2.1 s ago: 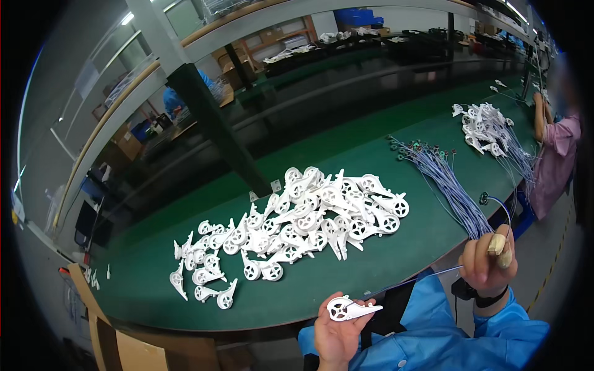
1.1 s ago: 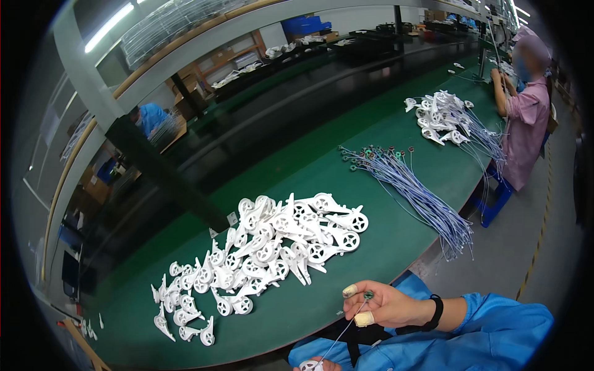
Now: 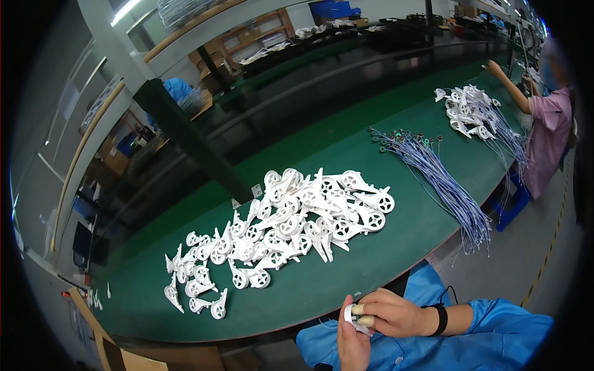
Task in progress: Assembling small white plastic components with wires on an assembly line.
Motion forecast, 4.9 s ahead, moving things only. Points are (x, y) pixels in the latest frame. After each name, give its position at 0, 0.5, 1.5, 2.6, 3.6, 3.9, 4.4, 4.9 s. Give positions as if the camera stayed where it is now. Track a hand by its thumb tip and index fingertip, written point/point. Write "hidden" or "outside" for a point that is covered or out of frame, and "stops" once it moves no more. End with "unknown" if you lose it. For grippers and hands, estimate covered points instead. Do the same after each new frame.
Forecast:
white plastic wheel housing: (353, 317) (352, 314) (358, 313) (347, 315) (354, 307) (354, 290) hidden (363, 0)
thin blue wire with round end: (356, 318) hidden hidden hidden hidden hidden (541, 130) (338, 30)
left hand: (341, 321)/(347, 300) (339, 321)/(347, 298) (360, 321)/(358, 301) (331, 315)/(364, 305) (338, 299)/(369, 315) (337, 307)/(364, 306) (380, 313)/(390, 306) (356, 284)/(361, 278)
right hand: (365, 322)/(357, 310) (367, 320)/(358, 312) (381, 314)/(366, 314) (363, 321)/(348, 308) (367, 314)/(360, 308) (373, 299)/(361, 290) unknown

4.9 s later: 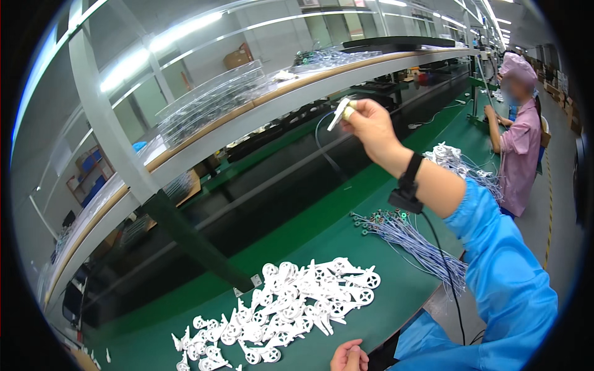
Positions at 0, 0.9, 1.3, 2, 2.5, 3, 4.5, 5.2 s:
white plastic wheel housing: (340, 112) (352, 183) stops
thin blue wire with round end: (318, 144) (298, 206) (298, 206) hidden hidden hidden hidden hidden
white plastic wheel housing: hidden (339, 299) (339, 314) (343, 313) (349, 352) (347, 361) (366, 360) (368, 353)
thin blue wire with round end: hidden hidden (403, 234) (433, 250) (397, 323) (380, 337) (371, 359) (373, 352)
left hand: (355, 347)/(360, 341) (352, 315)/(352, 305) (349, 329)/(356, 317) (349, 328)/(340, 322) (340, 360)/(348, 350) outside/(346, 356) (365, 369)/(362, 354) (372, 364)/(363, 351)
right hand: (348, 110)/(347, 109) (413, 239)/(418, 238) (405, 236)/(406, 234) (449, 198)/(447, 202) (421, 284)/(415, 286) (404, 312)/(399, 308) (378, 365)/(373, 356) (377, 356)/(376, 348)

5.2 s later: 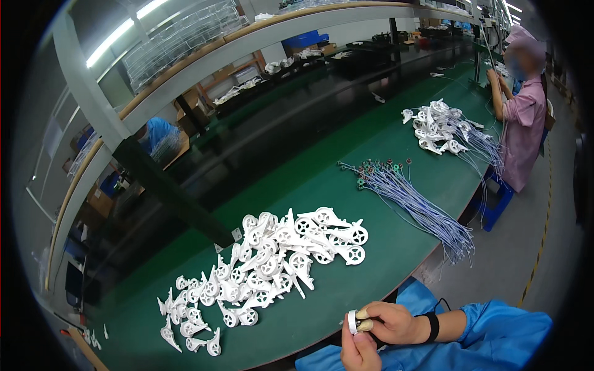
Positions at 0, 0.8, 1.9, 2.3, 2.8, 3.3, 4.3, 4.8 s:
white plastic wheel housing: (353, 322) hidden (352, 331) (362, 333) (359, 334) (282, 206) (366, 106) (366, 106)
thin blue wire with round end: (358, 321) hidden hidden hidden hidden (312, 312) (352, 151) (352, 151)
right hand: (363, 325)/(362, 316) (361, 323)/(355, 321) (359, 327)/(350, 311) (358, 336)/(343, 328) (359, 334)/(348, 327) (336, 223)/(323, 204) (394, 187)/(395, 186) (392, 180)/(396, 176)

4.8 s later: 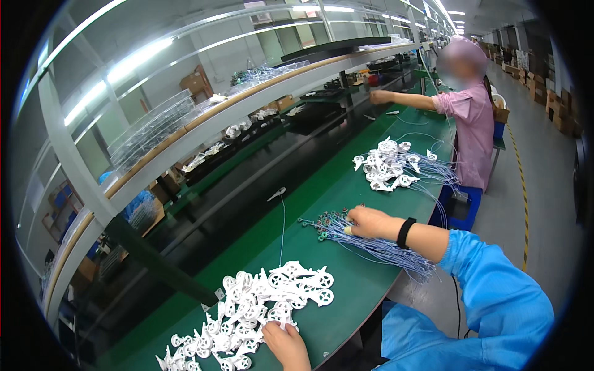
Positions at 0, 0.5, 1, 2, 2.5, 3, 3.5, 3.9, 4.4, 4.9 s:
white plastic wheel housing: (280, 317) (290, 331) (297, 338) (341, 342) (338, 345) (342, 356) (341, 362) (340, 367) (348, 350) (343, 348)
thin blue wire with round end: (349, 229) (369, 200) (375, 198) (384, 295) (388, 284) (366, 338) (357, 351) (356, 351) (351, 346) (349, 344)
left hand: (289, 327)/(281, 327) (304, 339)/(277, 324) (312, 342)/(291, 331) (355, 345)/(341, 336) (334, 353)/(340, 339) (345, 363)/(339, 349) unknown
right hand: (348, 227)/(353, 222) (354, 178)/(354, 181) (361, 176)/(361, 180) (411, 237)/(403, 241) (415, 235)/(408, 237) (394, 308)/(387, 299) (367, 320)/(356, 313) (373, 341)/(364, 332) (357, 351)/(351, 342) (356, 349)/(350, 341)

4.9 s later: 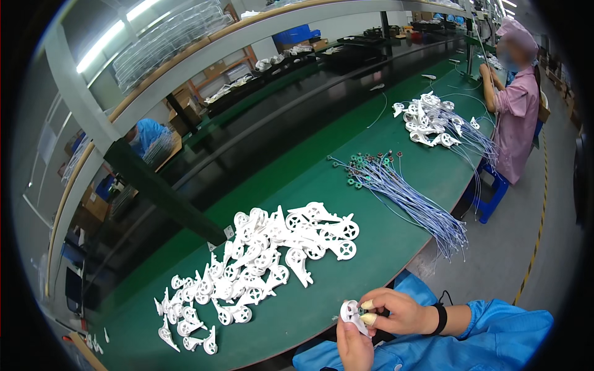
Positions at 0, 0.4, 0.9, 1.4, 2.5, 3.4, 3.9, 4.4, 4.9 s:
white plastic wheel housing: (353, 314) (354, 314) (350, 319) (345, 319) (363, 325) (364, 303) (304, 104) (380, 102) (380, 102)
thin blue wire with round end: (361, 311) hidden hidden hidden hidden hidden (288, 156) (346, 128) (346, 128)
left hand: (344, 323)/(350, 309) (349, 323)/(353, 307) (356, 328)/(347, 314) (350, 328)/(349, 316) (353, 329)/(364, 321) (346, 331)/(362, 333) (285, 352)/(287, 347) (306, 312)/(302, 305) (310, 278)/(295, 267)
right hand: (368, 319)/(364, 309) (364, 319)/(359, 311) (363, 319)/(356, 318) (359, 320)/(350, 318) (362, 330)/(348, 322) (372, 291)/(358, 287) (320, 117)/(316, 122) (406, 174)/(405, 175) (382, 173)/(389, 175)

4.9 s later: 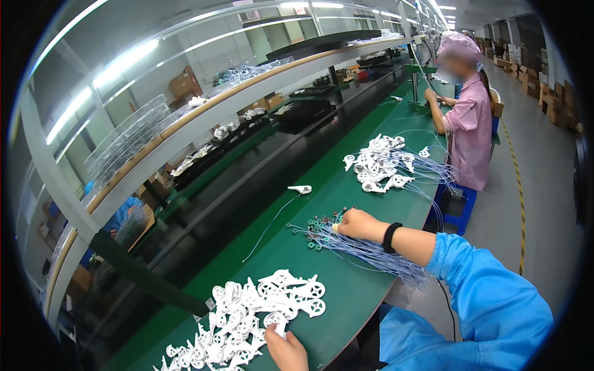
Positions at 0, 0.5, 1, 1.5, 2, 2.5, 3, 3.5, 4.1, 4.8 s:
white plastic wheel housing: (276, 323) (285, 329) (284, 333) (281, 340) (281, 354) (311, 358) (316, 370) (315, 370) outside outside
thin blue wire with round end: (338, 227) (345, 208) (338, 188) (334, 198) (343, 167) (371, 218) (365, 326) (364, 329) (350, 361) outside
left hand: (291, 335)/(275, 327) (292, 344)/(277, 336) (288, 346)/(276, 341) (288, 350)/(276, 348) (291, 360)/(278, 357) (333, 359)/(318, 357) (339, 370)/(323, 366) (335, 369)/(317, 365) outside outside
right hand: (339, 229)/(348, 229) (339, 198)/(339, 200) (344, 152)/(342, 150) (326, 160)/(324, 156) (339, 150)/(338, 151) (383, 186)/(368, 190) (388, 268)/(376, 269) (387, 273)/(376, 272) (355, 359)/(343, 357) (356, 362)/(344, 354)

